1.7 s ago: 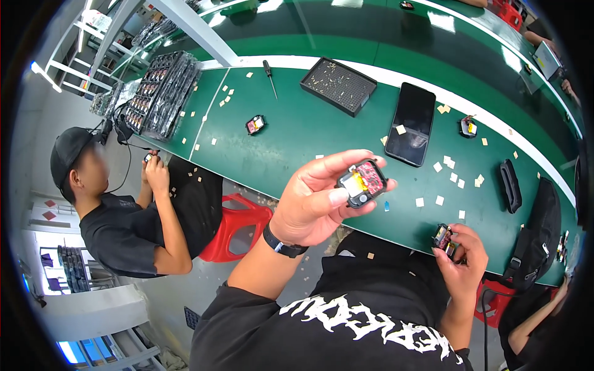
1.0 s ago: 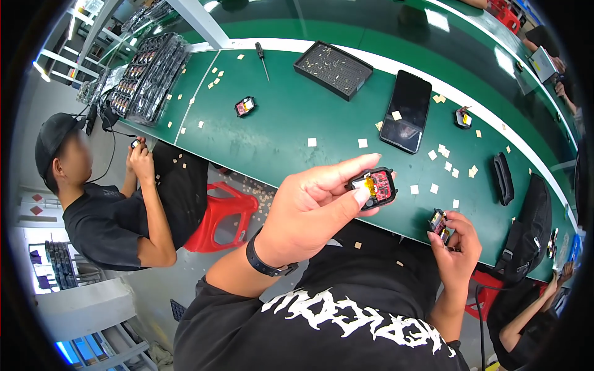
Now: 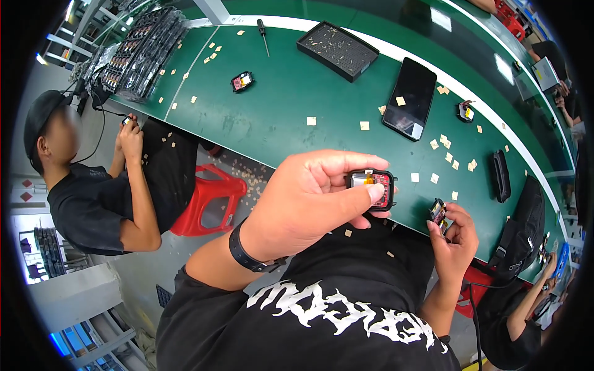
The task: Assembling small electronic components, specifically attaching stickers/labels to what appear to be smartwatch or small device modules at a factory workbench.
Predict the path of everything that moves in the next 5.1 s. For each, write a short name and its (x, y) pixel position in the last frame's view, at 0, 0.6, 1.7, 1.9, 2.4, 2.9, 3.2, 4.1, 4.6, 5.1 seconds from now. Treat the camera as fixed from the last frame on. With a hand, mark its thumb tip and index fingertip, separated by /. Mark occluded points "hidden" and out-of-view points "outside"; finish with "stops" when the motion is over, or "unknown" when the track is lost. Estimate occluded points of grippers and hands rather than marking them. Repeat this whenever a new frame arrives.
black smartwatch module with yellow-taped battery: (371, 190) (360, 195) (275, 104) stops
black smartwatch module with yellow-taped battery: (439, 215) (439, 214) (419, 213) (413, 213) (412, 220) (412, 223) (409, 226) (409, 224) (414, 222) (417, 224)
small square sticker backing: hidden hidden hidden hidden hidden hidden hidden (434, 240) (450, 239) (442, 246)
left hand: (371, 188)/(383, 166) (371, 192)/(380, 178) (414, 219)/(421, 197) (412, 220)/(424, 202) (405, 227)/(416, 215) (410, 232)/(417, 223) (406, 235)/(408, 231) (407, 236)/(413, 229) (407, 232)/(414, 220) (405, 232)/(417, 222)
right hand: (431, 226)/(448, 215) (431, 223)/(448, 214) (426, 234)/(440, 221) (447, 230)/(437, 239) (431, 239)/(431, 235) (421, 238)/(429, 239) (420, 241)/(429, 241) (420, 241)/(425, 232) (418, 235)/(420, 230) (414, 237)/(419, 230)

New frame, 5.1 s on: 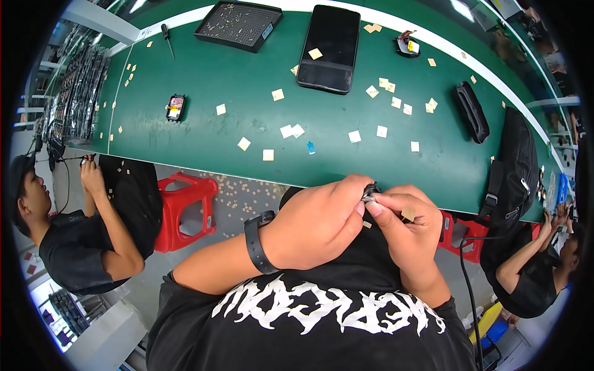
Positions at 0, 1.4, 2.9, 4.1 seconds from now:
black smartwatch module with yellow-taped battery: (369, 193) (370, 203) (200, 110) hidden
left hand: (356, 206)/(369, 189) (350, 220)/(378, 192) (177, 96)/(169, 87) (503, 196)/(503, 181)
right hand: (370, 209)/(374, 199) (364, 229)/(379, 200) (444, 254)/(448, 263) (520, 229)/(521, 206)

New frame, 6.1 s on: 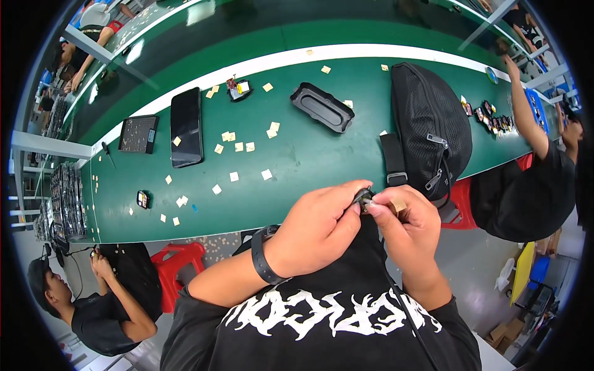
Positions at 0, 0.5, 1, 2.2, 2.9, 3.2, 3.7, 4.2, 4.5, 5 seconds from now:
black smartwatch module with yellow-taped battery: (363, 199) (362, 205) (343, 213) (137, 195) (139, 201) hidden hidden hidden hidden hidden
black smartwatch module with yellow-taped battery: hidden hidden hidden hidden hidden hidden hidden (369, 198) (299, 189) (309, 195)
small square sticker backing: (399, 205) (409, 183) (362, 247) hidden hidden hidden hidden hidden hidden hidden
left hand: (354, 205)/(369, 184) (350, 219)/(370, 191) (333, 225)/(355, 191) (140, 195)/(136, 192) (191, 121)/(165, 108) (195, 121)/(163, 106) (255, 195)/(245, 176) (367, 213)/(363, 160) (291, 189)/(305, 156) (308, 206)/(310, 177)
right hand: (371, 209)/(375, 201) (361, 209)/(381, 199) (342, 234)/(346, 202) (449, 197)/(451, 179) (483, 187)/(481, 187) (478, 141)/(486, 136) (470, 111)/(472, 112) (365, 208)/(363, 164) (353, 201)/(350, 209) (326, 208)/(333, 208)

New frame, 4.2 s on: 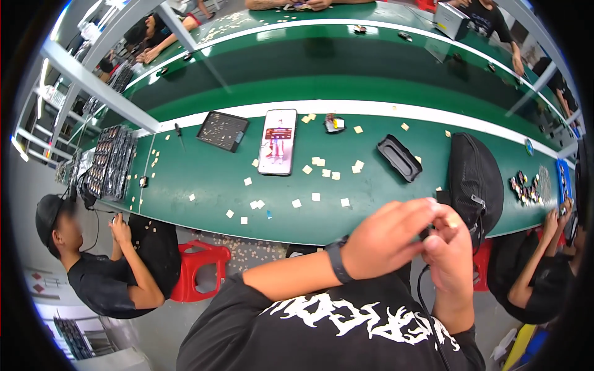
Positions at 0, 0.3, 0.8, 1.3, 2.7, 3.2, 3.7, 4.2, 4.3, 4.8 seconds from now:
black smartwatch module with yellow-taped battery: (430, 232) (379, 215) (386, 221) (390, 225) (388, 230) (381, 231) (383, 231) (388, 233) (388, 235) (380, 239)
small square sticker backing: hidden hidden hidden hidden hidden (399, 240) (400, 238) (419, 225) (418, 220) (396, 257)
left hand: (424, 245)/(435, 203) (371, 216)/(382, 193) (379, 233)/(386, 210) (380, 239)/(393, 217) (377, 241)/(391, 219) (376, 240)/(388, 225) (377, 240)/(391, 221) (381, 246)/(396, 219) (381, 248)/(397, 220) (376, 257)/(394, 220)
right hand: (428, 238)/(428, 207) (416, 233)/(411, 240) (393, 236)/(397, 238) (391, 236)/(398, 238) (395, 241)/(404, 238) (396, 255)/(404, 239) (393, 245)/(393, 233) (390, 240)/(398, 234) (389, 240)/(402, 234) (387, 260)/(389, 233)

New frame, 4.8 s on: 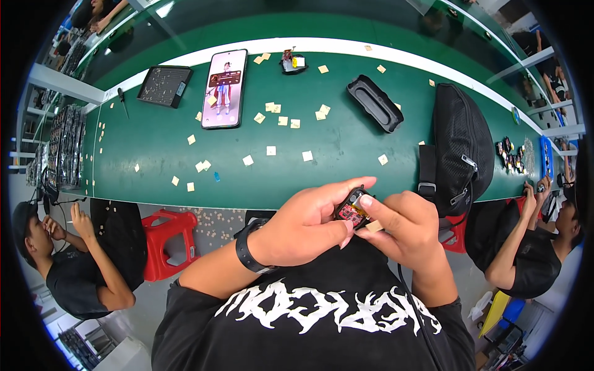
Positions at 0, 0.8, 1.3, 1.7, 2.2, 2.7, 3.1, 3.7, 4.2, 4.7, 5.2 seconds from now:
black smartwatch module with yellow-taped battery: (355, 209) (249, 163) (145, 153) (146, 152) stops
black smartwatch module with yellow-taped battery: hidden hidden hidden (507, 151) (375, 156) (353, 176) (357, 183) (352, 188) (352, 187) (361, 188) (357, 197)
small square sticker backing: (374, 226) (471, 230) (449, 220) (425, 211) (385, 195) hidden hidden hidden hidden hidden hidden
small square sticker backing: hidden hidden hidden hidden hidden hidden hidden hidden (377, 207) (389, 188) (391, 164)
left hand: (349, 227)/(371, 180) (242, 177)/(240, 162) (145, 152)/(142, 145) (187, 142)/(167, 128) (372, 166)/(382, 142) (348, 186)/(356, 144) (345, 192)/(360, 151) (342, 196)/(363, 162) (339, 197)/(361, 163) (348, 198)/(370, 160) (351, 209)/(372, 167)
right hand: (362, 229)/(366, 198) (462, 229)/(463, 222) (491, 153)/(495, 148) (505, 156)/(506, 147) (393, 193)/(394, 170) (391, 188)/(385, 206) (365, 207)/(368, 201) (365, 207)/(376, 201) (370, 205)/(369, 192) (364, 198)/(366, 191) (360, 195)/(374, 185)

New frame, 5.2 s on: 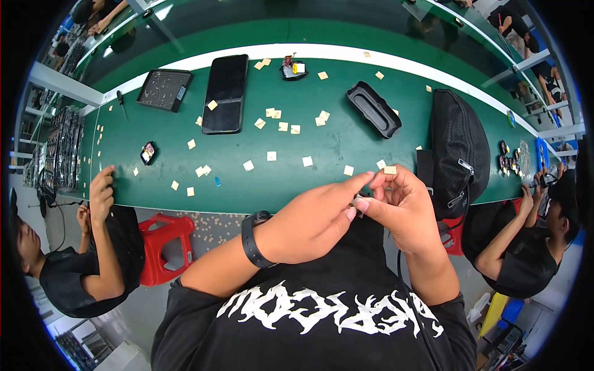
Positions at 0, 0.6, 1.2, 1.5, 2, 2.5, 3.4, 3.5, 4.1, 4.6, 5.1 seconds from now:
black smartwatch module with yellow-taped battery: (357, 202) (350, 212) (356, 214) (300, 200) (164, 168) (160, 170) stops
black smartwatch module with yellow-taped battery: hidden hidden hidden hidden hidden (389, 210) (343, 185) (344, 186) (346, 188) (336, 192) (340, 192)
small square sticker backing: (390, 170) (460, 187) (502, 200) hidden hidden hidden hidden hidden hidden hidden hidden
left hand: (352, 214)/(372, 173) (346, 222)/(363, 175) (344, 220)/(370, 169) (296, 206)/(306, 165) (165, 170)/(161, 160) (342, 214)/(354, 171) (330, 194)/(344, 164) (331, 195)/(346, 165) (331, 198)/(343, 170) (328, 201)/(340, 174) (328, 203)/(345, 174)
right hand: (360, 200)/(373, 190) (355, 236)/(357, 202) (485, 194)/(485, 181) (499, 181)/(501, 181) (496, 164)/(498, 163) (409, 221)/(411, 214) (352, 207)/(350, 198) (350, 207)/(349, 197) (345, 207)/(348, 201) (346, 207)/(361, 206) (351, 199)/(355, 186)

